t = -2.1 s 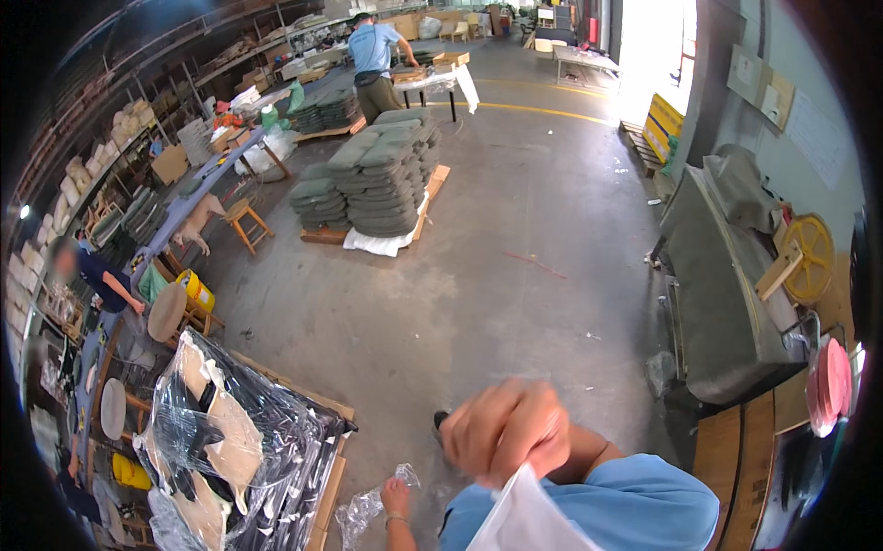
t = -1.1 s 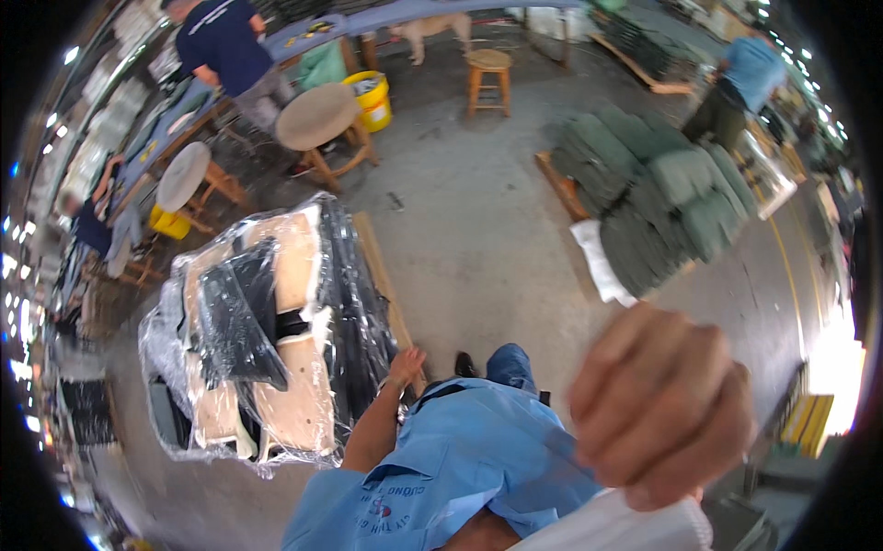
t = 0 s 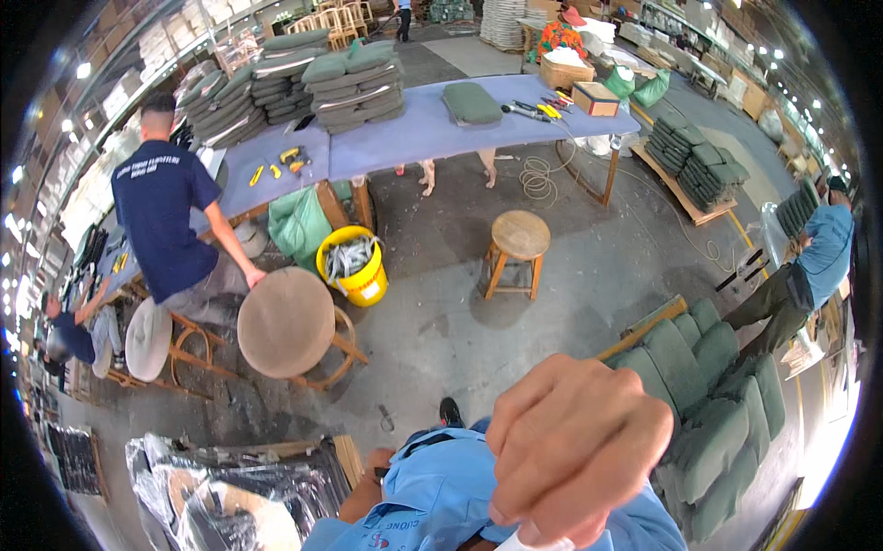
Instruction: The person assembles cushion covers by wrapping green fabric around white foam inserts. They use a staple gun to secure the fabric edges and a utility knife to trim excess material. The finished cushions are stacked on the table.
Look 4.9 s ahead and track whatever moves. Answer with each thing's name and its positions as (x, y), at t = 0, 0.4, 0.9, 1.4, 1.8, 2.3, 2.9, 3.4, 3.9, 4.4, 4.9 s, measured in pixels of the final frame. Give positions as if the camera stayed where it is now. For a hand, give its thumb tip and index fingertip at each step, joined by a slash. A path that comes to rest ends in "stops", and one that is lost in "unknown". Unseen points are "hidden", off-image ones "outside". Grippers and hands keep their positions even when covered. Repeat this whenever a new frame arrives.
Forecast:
green fabric-covered foam cushion: (472, 103) (472, 103) (472, 103) (472, 103) (472, 103) (465, 104) (465, 48) (467, 75) (468, 76) (484, 88) (461, 57)
silver pneumatic staple gun: (524, 110) (524, 110) (524, 110) (524, 110) (524, 110) (512, 119) (514, 119) (511, 92) stops
left hand: (397, 447)/(393, 448) (411, 296)/(404, 295) (411, 327)/(410, 332) (418, 194)/(419, 201) (464, 151)/(468, 160) (466, 135)/(468, 148) (453, 56)/(438, 57) (471, 53)/(457, 51) (467, 72)/(452, 72) (488, 126)/(480, 130) (442, 46)/(449, 51)
right hand: outside/(522, 539) (519, 123)/(492, 134) (517, 26)/(508, 32) (469, 177)/(471, 182) (504, 140)/(506, 140) (515, 130)/(516, 120) (516, 123)/(518, 114) (473, 37)/(467, 35) (465, 42)/(466, 50) (489, 39)/(489, 47) (464, 50)/(462, 42)

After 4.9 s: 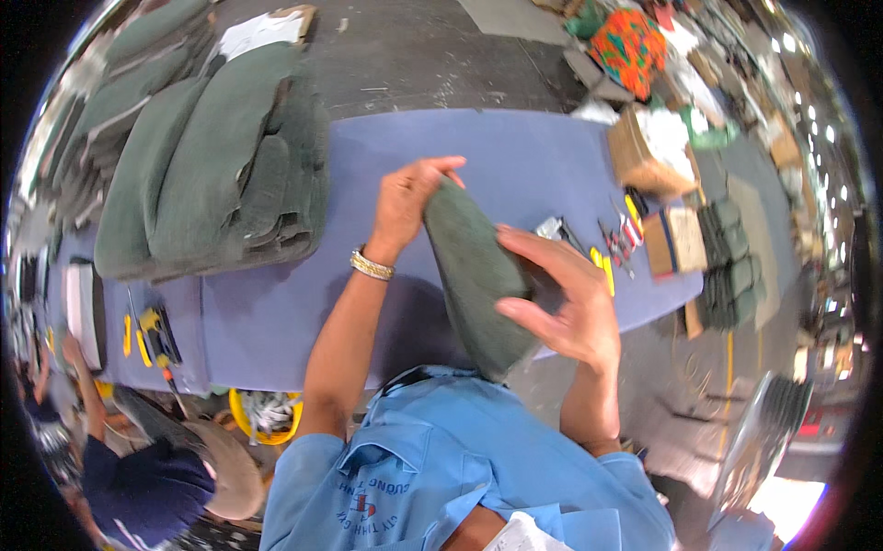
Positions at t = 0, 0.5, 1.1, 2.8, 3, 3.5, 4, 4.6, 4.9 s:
green fabric-covered foam cushion: (479, 280) (444, 277) (450, 294) (483, 298) (484, 298) (498, 288) (479, 283) (465, 270) (465, 275)
left hand: (435, 170)/(458, 161) (389, 152)/(432, 175) (379, 168)/(442, 205) (492, 259)/(487, 225) (498, 257)/(489, 231) (486, 237)/(467, 245) (434, 238)/(414, 255) (443, 316)/(425, 240) (438, 326)/(434, 252)
right hand: (497, 304)/(509, 235) (443, 286)/(453, 223) (457, 288)/(467, 232) (492, 226)/(491, 247) (501, 227)/(493, 250) (505, 220)/(494, 241) (449, 211)/(459, 243) (490, 211)/(497, 258) (535, 215)/(528, 261)

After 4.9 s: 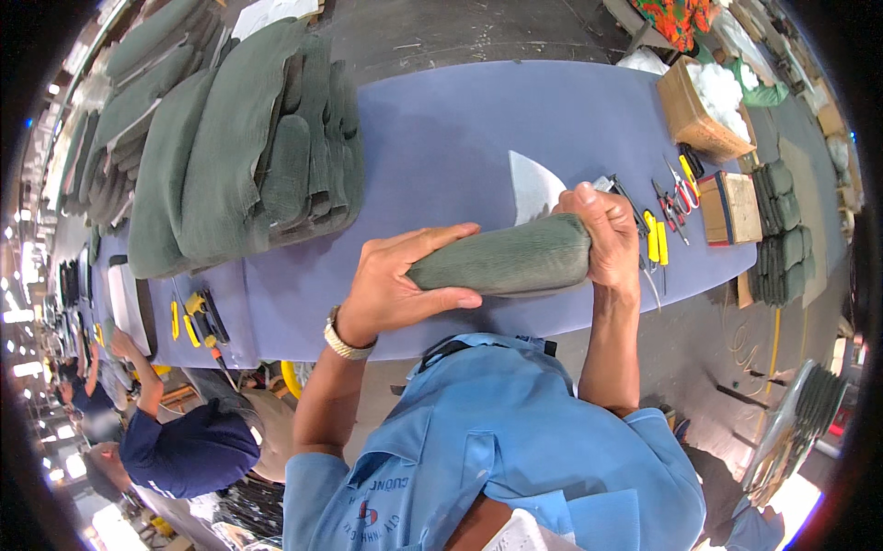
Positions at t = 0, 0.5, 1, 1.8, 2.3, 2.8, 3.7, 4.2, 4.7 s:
green fabric-covered foam cushion: (502, 259) (597, 256) (570, 225) (521, 191) (532, 186) (513, 234) (522, 244) (541, 217) (538, 191)
left hand: (475, 312)/(468, 230) (565, 291)/(551, 221) (536, 238)/(515, 206) (494, 186)/(483, 181) (539, 238)/(508, 177) (520, 271)/(490, 214) (522, 139)/(513, 127) (516, 143)/(518, 137) (517, 151)/(524, 149)
right hand: (581, 185)/(575, 237) (676, 193)/(665, 230) (652, 179)/(629, 207) (516, 78)/(513, 94) (528, 89)/(523, 106) (509, 120)/(503, 129) (520, 124)/(517, 126) (532, 137)/(528, 140) (536, 147)/(535, 151)

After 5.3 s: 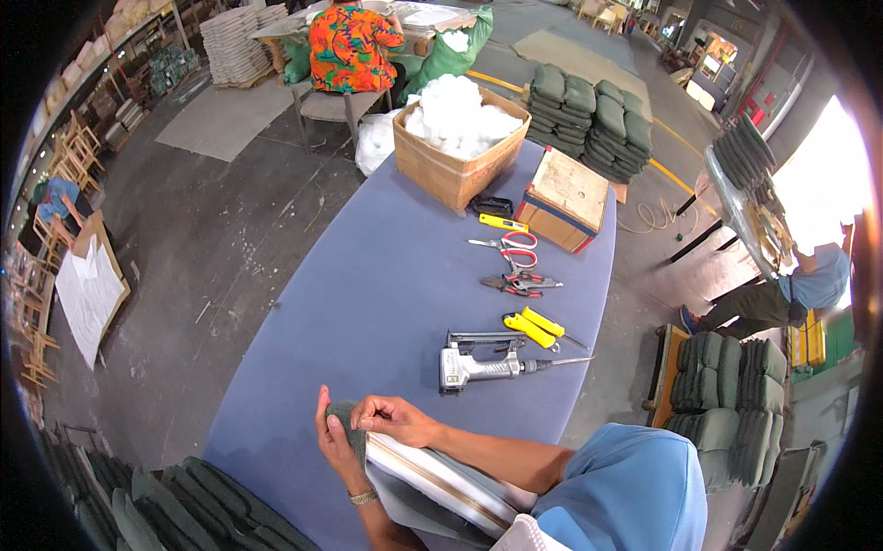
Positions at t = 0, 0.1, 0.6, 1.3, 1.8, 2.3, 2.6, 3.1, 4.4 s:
green fabric-covered foam cushion: (428, 479) (431, 478) (436, 467) (440, 464) (427, 460) (420, 459) (418, 460) (416, 461) (427, 462)
silver pneumatic staple gun: (479, 361) (479, 361) (478, 359) (459, 344) (410, 380) (420, 383) (419, 375) (413, 367) (420, 368)
left hand: (331, 414)/(326, 391) (334, 414)/(328, 393) (352, 408)/(335, 388) (365, 411)/(334, 392) (386, 405)/(339, 388) (390, 403)/(340, 385) (390, 405)/(341, 386) (350, 389)/(354, 368) (355, 372)/(357, 390)
right hand: (362, 422)/(370, 426) (363, 421)/(370, 426) (483, 387)/(469, 361) (454, 363)/(448, 329) (423, 397)/(364, 376) (435, 406)/(367, 382) (430, 401)/(372, 378) (419, 395)/(363, 377) (414, 392)/(357, 377)

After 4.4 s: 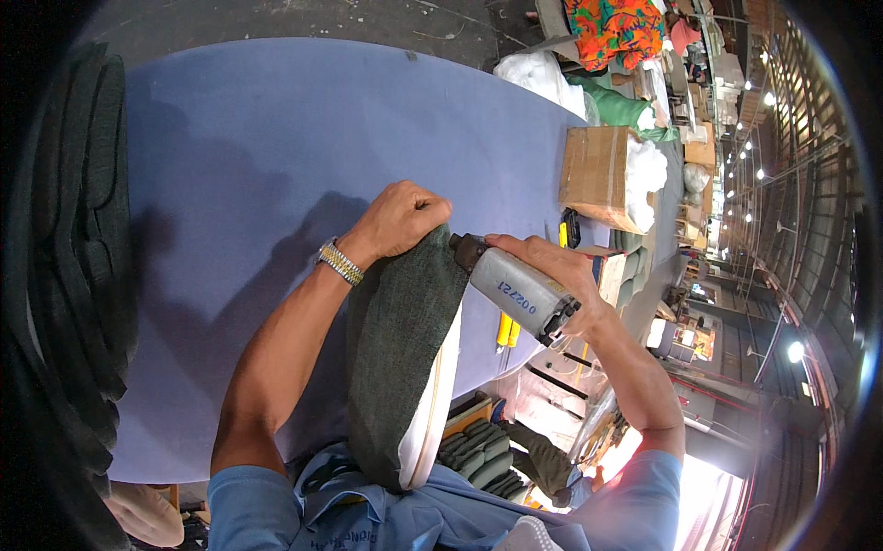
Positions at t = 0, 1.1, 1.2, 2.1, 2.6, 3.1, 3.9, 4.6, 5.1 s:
green fabric-covered foam cushion: (404, 355) (405, 355) (407, 355) (410, 353) (392, 358) (504, 502) (473, 498) (458, 430) (445, 412)
silver pneumatic staple gun: (516, 287) (512, 283) (520, 276) (471, 281) (491, 304) (487, 421) stops
left hand: (445, 207)/(410, 217) (443, 202)/(418, 220) (447, 197)/(425, 222) (424, 195)/(414, 213) (392, 114)/(389, 188) (682, 415)/(605, 417) (536, 525)/(520, 500) (541, 463)/(549, 445) (550, 459)/(571, 433)
right hand: (513, 306)/(493, 236) (507, 302)/(475, 231) (510, 298)/(476, 227) (481, 299)/(456, 236) (450, 301)/(466, 250) (667, 309)/(668, 250) (696, 412)/(545, 364) (674, 285)/(616, 274) (664, 251)/(608, 241)

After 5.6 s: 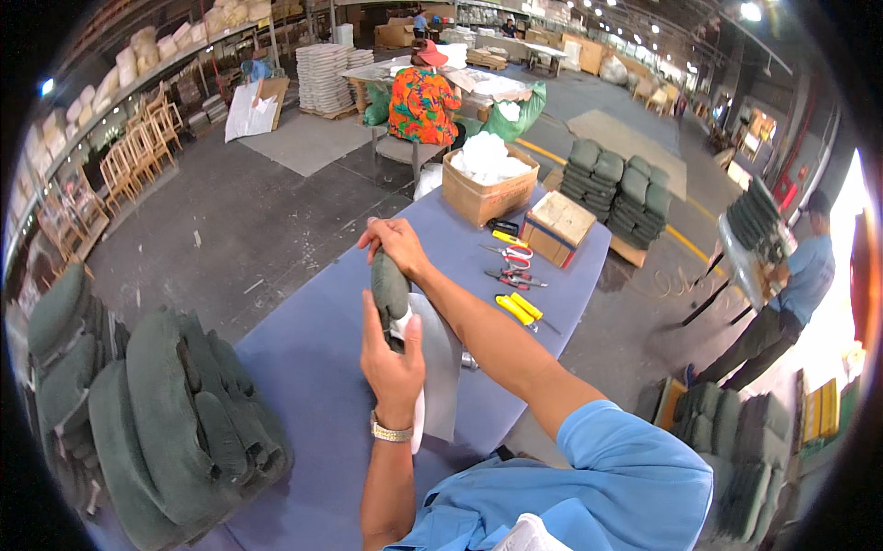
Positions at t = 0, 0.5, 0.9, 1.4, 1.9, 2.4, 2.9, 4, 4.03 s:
green fabric-covered foam cushion: (407, 337) (365, 379) (343, 402) (344, 465) (341, 491) (376, 408) (397, 428) (401, 437) (398, 438)
left hand: (406, 316)/(368, 292) (319, 334)/(306, 313) (294, 417)/(275, 389) (299, 470)/(253, 466) (276, 548)/outside (402, 474)/(397, 469) (351, 415)/(315, 388) (352, 438)/(338, 422) (352, 438)/(337, 422)
right hand: (367, 218)/(359, 246) (310, 275)/(307, 285) (359, 346)/(349, 347) (385, 398)/(372, 388) (398, 415)/(396, 425) (372, 335)/(361, 326) (370, 379)/(354, 363) (388, 443)/(369, 376) (385, 439)/(366, 377)

